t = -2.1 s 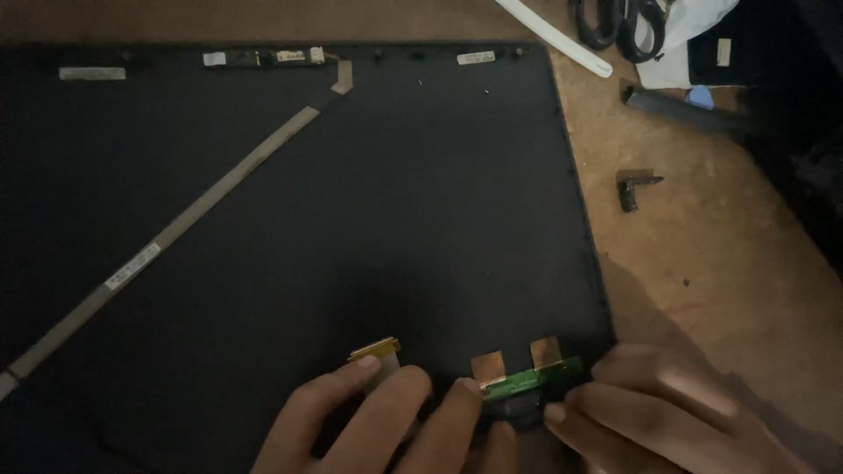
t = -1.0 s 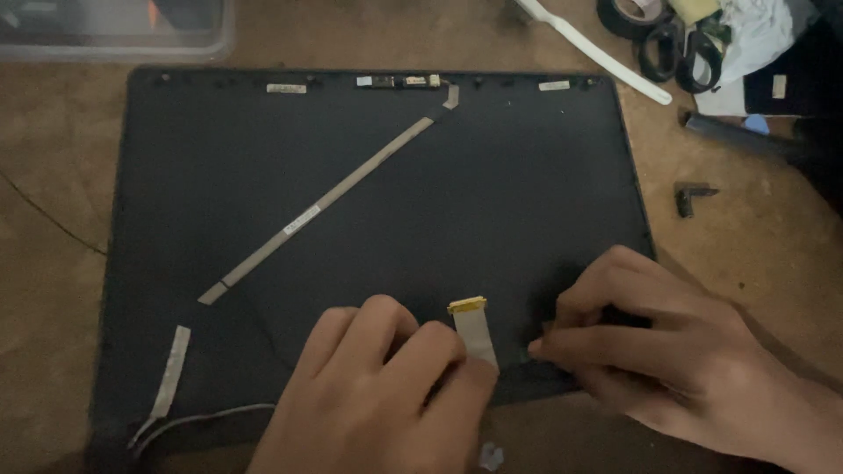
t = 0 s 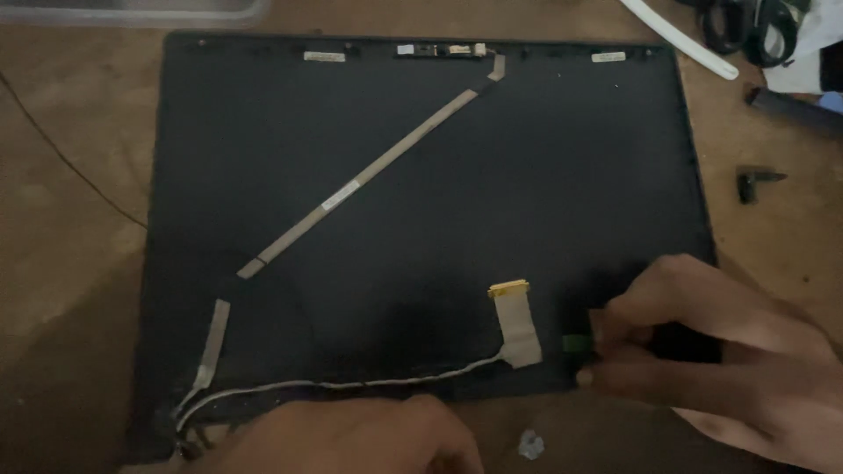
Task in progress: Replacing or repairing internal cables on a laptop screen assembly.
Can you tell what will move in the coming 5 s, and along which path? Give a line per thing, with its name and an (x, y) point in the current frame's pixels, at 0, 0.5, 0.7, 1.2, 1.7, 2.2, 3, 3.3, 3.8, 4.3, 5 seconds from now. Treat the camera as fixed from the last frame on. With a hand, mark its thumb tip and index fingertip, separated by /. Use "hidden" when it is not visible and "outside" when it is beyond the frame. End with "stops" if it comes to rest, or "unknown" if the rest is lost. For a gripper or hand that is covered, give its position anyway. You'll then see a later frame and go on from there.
green antenna board with copper tabs: (582, 342) (577, 340) (574, 342) (594, 348) (605, 349) (601, 352) hidden hidden (612, 318) (600, 338) (604, 333)
grey display cable with gold connector: (518, 332) (516, 328) (514, 331) (518, 336) (519, 339) (532, 341) (539, 337) (535, 336) stops
left hand: (461, 471)/(447, 458) (414, 389)/(410, 343) (396, 354)/(367, 374) (417, 461)/(415, 422) (339, 456)/(345, 441) (325, 431)/(319, 418) (312, 434)/(303, 431) (318, 432)/(292, 392) (479, 385)/(447, 407) (493, 380)/(476, 389) (495, 371)/(478, 394)
right hand: (633, 391)/(593, 380) (634, 396)/(596, 380) (626, 400)/(594, 382) (678, 363)/(634, 365) (685, 388)/(652, 393) (635, 389)/(610, 379) (612, 391)/(591, 374) (580, 415)/(551, 390) (574, 418)/(547, 388) (563, 409)/(548, 391) (575, 421)/(535, 388)

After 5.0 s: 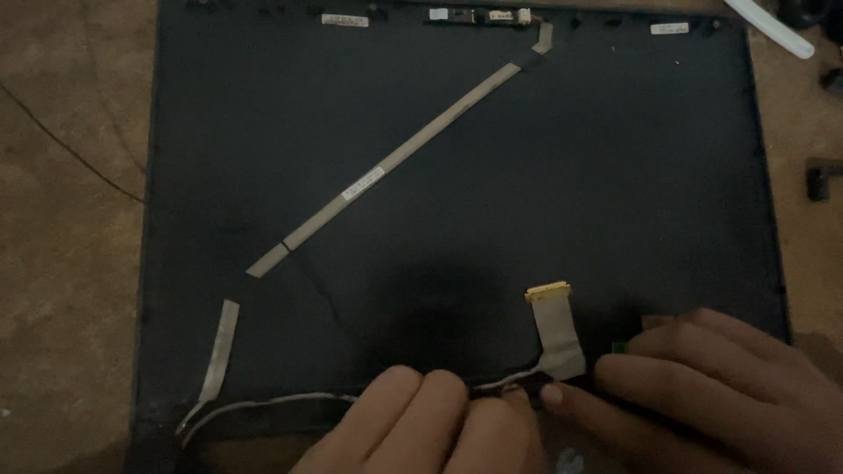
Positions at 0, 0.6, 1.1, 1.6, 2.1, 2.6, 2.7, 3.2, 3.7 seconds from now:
green antenna board with copper tabs: (632, 340) (646, 328) (644, 352) (640, 348) (633, 350) hidden hidden hidden hidden
grey display cable with gold connector: (557, 338) (556, 338) (559, 339) (566, 337) (562, 341) (558, 358) (570, 339) (550, 346) (564, 345)
left hand: (519, 390)/(497, 412) (534, 393)/(503, 417) (524, 400)/(508, 397) (483, 431)/(479, 399) (404, 427)/(412, 386) (321, 457)/(331, 435) (313, 468)/(323, 450) outside outside
right hand: (599, 435)/(554, 398) (581, 439)/(561, 399) (682, 433)/(652, 403) (698, 424)/(647, 392) (676, 422)/(634, 392) (627, 437)/(589, 392) (593, 426)/(567, 393) (550, 441)/(542, 412) (558, 423)/(538, 422)

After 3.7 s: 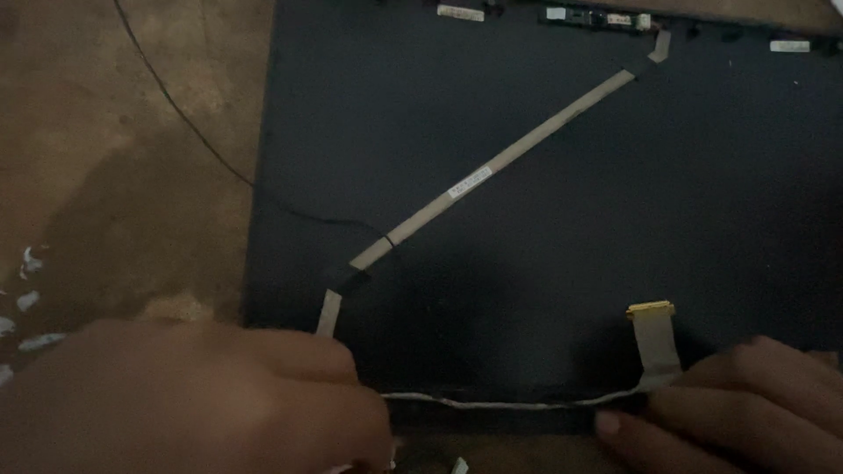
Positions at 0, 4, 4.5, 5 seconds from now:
grey display cable with gold connector: (657, 353) (428, 407) (446, 415) (418, 388)
left hand: (366, 468)/(361, 461) (310, 407)/(328, 402) (328, 437)/(319, 414) (337, 440)/(329, 421)

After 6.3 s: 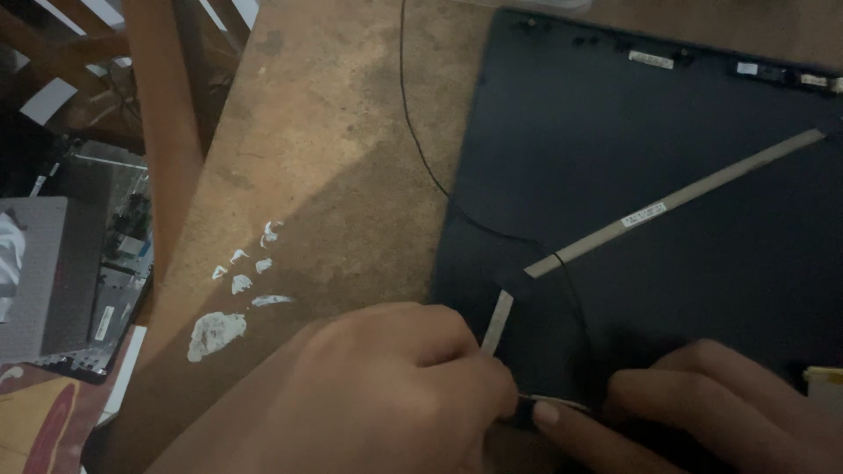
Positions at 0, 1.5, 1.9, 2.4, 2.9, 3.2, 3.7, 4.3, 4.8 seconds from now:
grey display cable with gold connector: (553, 400) (545, 396) (547, 393) (556, 396) (553, 399) (561, 398) (562, 397) (557, 393) (541, 386)
left hand: (483, 412)/(478, 403) (484, 405)/(517, 396) (499, 418)/(523, 382) (489, 433)/(505, 386) (528, 393)/(533, 372) (539, 394)/(534, 371) (539, 388)/(547, 369) (534, 389)/(558, 370) (515, 397)/(549, 379)
right hand: (586, 425)/(551, 419) (583, 459)/(545, 404) (579, 450)/(548, 397) (583, 457)/(537, 397) (580, 460)/(540, 402) (583, 463)/(540, 400) (587, 465)/(542, 404) (585, 456)/(540, 401) (568, 451)/(528, 392)

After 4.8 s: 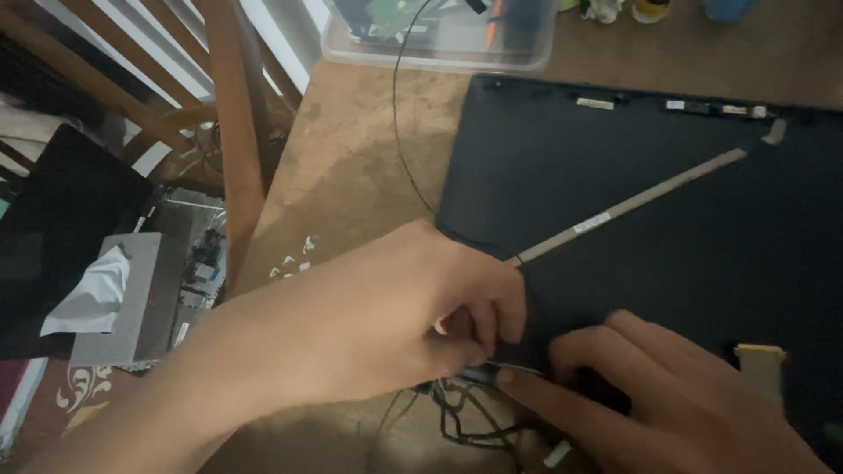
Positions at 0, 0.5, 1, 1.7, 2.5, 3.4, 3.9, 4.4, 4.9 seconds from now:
grey display cable with gold connector: (516, 367) (511, 371) (517, 375) (505, 378) (682, 433) (791, 404) (803, 407) (802, 410) (805, 419)
left hand: (477, 359)/(505, 347) (457, 366)/(491, 351) (438, 381)/(491, 343) (451, 402)/(449, 380) (537, 434)/(562, 411) (659, 448)/(658, 396) (706, 452)/(727, 432) (742, 457)/(727, 428) outside/(786, 459)
right hand: (551, 435)/(520, 385) (562, 445)/(519, 392) (560, 436)/(519, 381) (562, 430)/(532, 402) outside/(749, 469) outside outside outside outside

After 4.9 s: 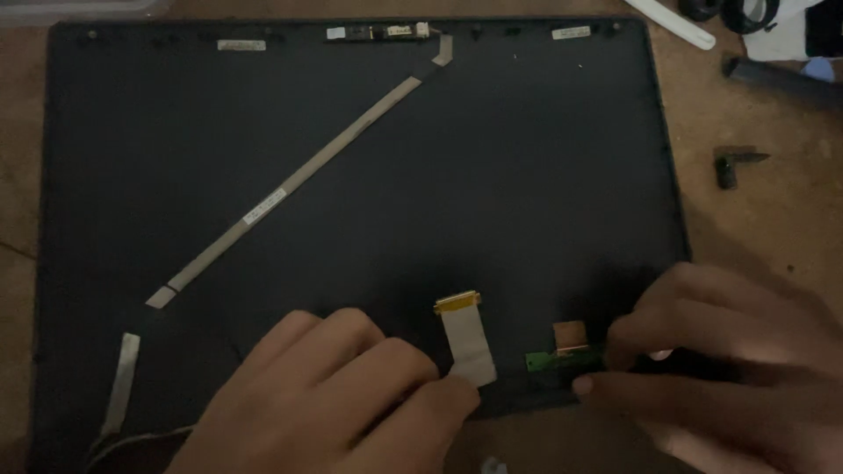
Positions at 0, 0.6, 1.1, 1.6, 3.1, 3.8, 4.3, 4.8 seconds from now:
green antenna board with copper tabs: (572, 357) (556, 364) (560, 365) (562, 364) hidden (570, 341) hidden hidden
grey display cable with gold connector: (468, 348) (470, 353) (471, 355) (473, 353) (467, 352) (482, 345) (490, 327) (484, 328)
left hand: (463, 423)/(456, 397) (486, 448)/(471, 421) (472, 429)/(475, 422) (487, 399)/(502, 389) (388, 468)/(398, 430) (397, 453)/(415, 415) (392, 422)/(384, 420) (416, 460)/(427, 409)
right hand: (625, 413)/(596, 390) (617, 413)/(579, 382) (608, 408)/(570, 386) (588, 421)/(561, 389) (501, 426)/(469, 417) (513, 416)/(493, 412) (503, 373)/(521, 346) (511, 388)/(492, 363)

